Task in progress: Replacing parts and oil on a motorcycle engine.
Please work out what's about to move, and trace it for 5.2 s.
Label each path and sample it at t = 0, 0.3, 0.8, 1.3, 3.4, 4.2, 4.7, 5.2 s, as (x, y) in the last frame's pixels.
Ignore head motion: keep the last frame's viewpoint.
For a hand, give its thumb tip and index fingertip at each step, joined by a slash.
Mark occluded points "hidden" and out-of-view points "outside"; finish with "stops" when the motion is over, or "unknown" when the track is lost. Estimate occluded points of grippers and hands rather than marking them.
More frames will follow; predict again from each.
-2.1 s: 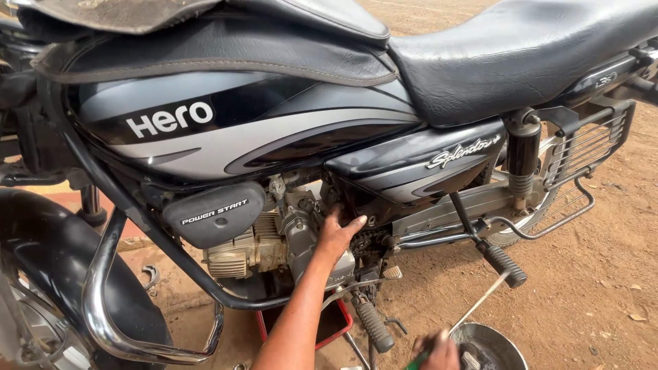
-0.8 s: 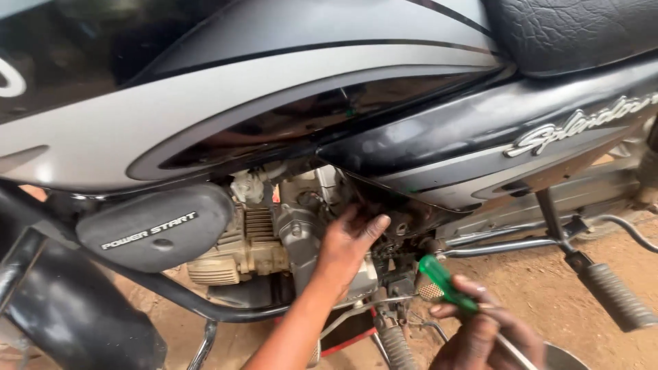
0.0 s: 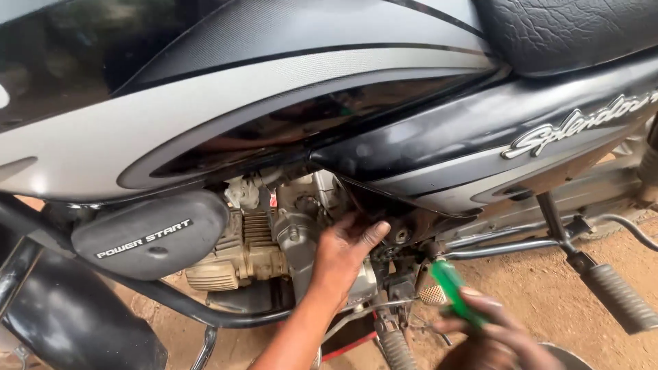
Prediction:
green-handled screwdriver: (477, 319) (476, 298) (510, 302) (562, 292) outside outside outside outside
black Splendor side panel: (493, 159) (502, 153) (483, 138) (465, 141) (443, 172) (421, 161) (428, 152) (450, 150)
left hand: (385, 227)/(380, 215) (383, 227)/(377, 217) (374, 215)/(369, 203) (372, 214)/(363, 206) (380, 234)/(340, 218) (379, 220)/(341, 209) (380, 218)/(345, 205) (389, 221)/(371, 211)
right hand: (476, 318)/(462, 299) (465, 284)/(461, 274) (443, 260)/(445, 243) (566, 287)/(536, 276) outside outside outside outside

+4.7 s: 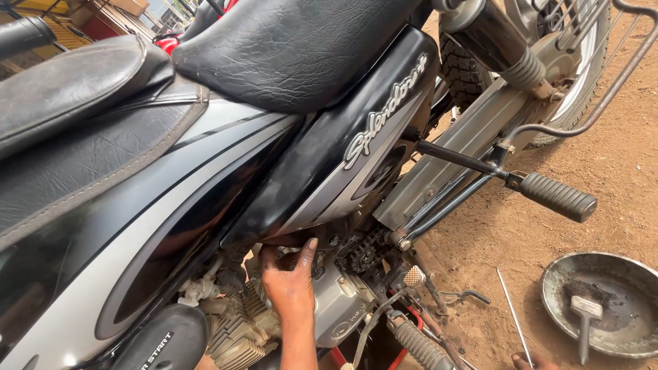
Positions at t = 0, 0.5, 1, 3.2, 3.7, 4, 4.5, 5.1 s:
green-handled screwdriver: (519, 331) (525, 333) (536, 337) hidden hidden hidden hidden hidden
black Splendor side panel: (344, 159) (360, 152) (364, 147) (282, 148) (282, 149) (281, 144) (319, 133) (309, 167)
left hand: (316, 242)/(287, 239) (322, 243)/(310, 236) (324, 246)/(323, 241) (173, 163)/(198, 167) (162, 178)/(204, 161) (165, 174)/(205, 159) (199, 158)/(232, 161) (232, 181)/(217, 189)
right hand: (513, 353)/(517, 351) (513, 352)/(518, 349) (529, 360)/(535, 358) unknown

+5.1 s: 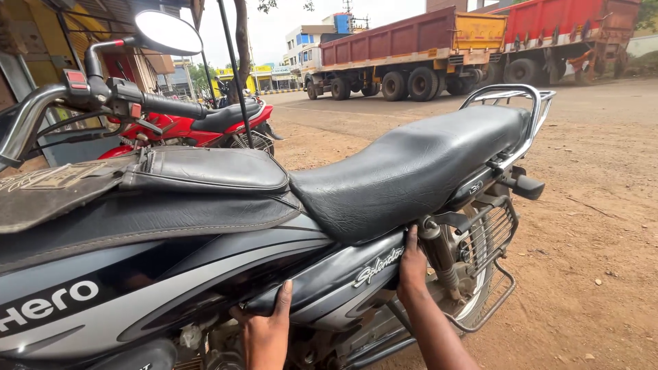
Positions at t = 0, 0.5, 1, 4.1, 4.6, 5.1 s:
left hand: (288, 287)/(253, 296) (265, 290)/(246, 291) (283, 294)/(238, 309) outside unknown

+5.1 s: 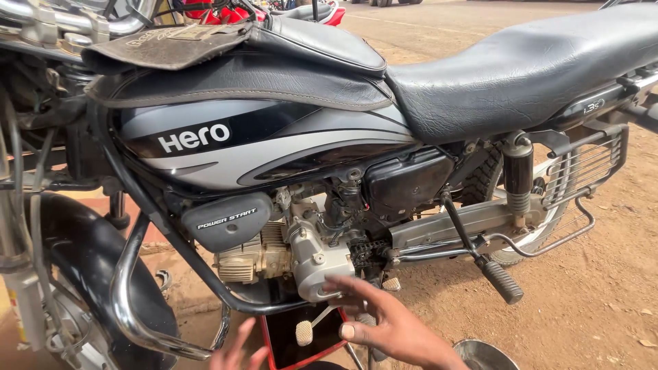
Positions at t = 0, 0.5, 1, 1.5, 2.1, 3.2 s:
red-handled pliers: (340, 341) (379, 248) (382, 230) (386, 224) (385, 229) (401, 224)
left hand: (272, 359)/(271, 306) (387, 252)/(391, 246) (393, 225)/(376, 226) (390, 220)/(378, 215) (374, 213)/(373, 209) (344, 203)/(356, 187)
right hand: (340, 328)/(333, 284) (394, 248)/(398, 193) (398, 236)/(396, 200) (405, 234)/(400, 208) (400, 246)/(388, 191) (428, 239)/(436, 178)

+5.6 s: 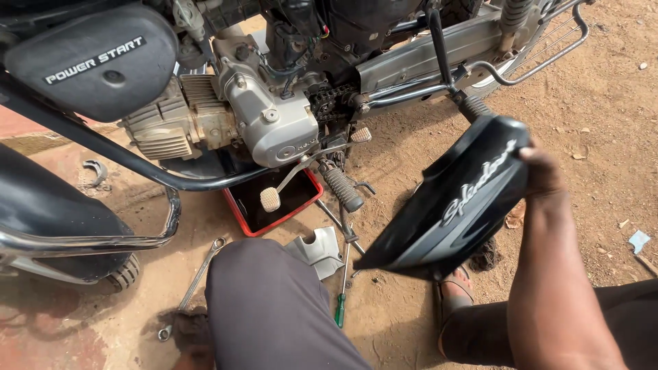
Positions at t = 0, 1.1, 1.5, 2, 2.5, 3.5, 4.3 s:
black Splendor side panel: hidden (403, 113) (370, 53) (361, 39) (349, 34) (372, 25) (385, 16)
right hand: (519, 153)/(501, 134) (522, 14)/(457, 24) outside outside outside outside (288, 69)/outside

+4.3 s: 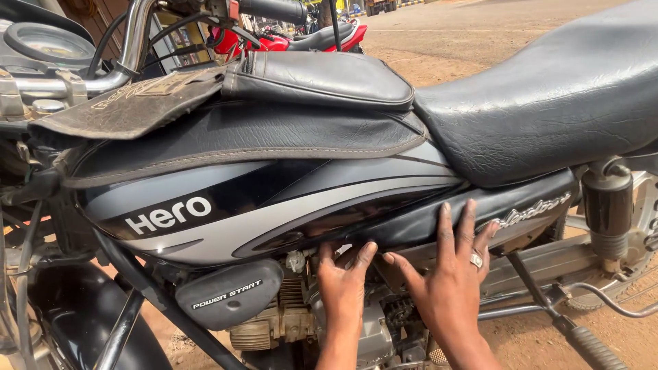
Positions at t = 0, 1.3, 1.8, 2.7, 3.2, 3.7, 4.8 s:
black Splendor side panel: (463, 224) (448, 244) (425, 233) (398, 264) (396, 263) (401, 258) (395, 271)
left hand: (374, 243)/(338, 234) (395, 295)/(362, 276) (385, 281)/(358, 264) (377, 269)/(355, 257) (381, 266)/(360, 259) (389, 267)/(362, 250) (384, 272)/(368, 263)
right hand: (387, 259)/(447, 207) (415, 301)/(418, 304) (422, 308)/(429, 312) outside outside outside outside

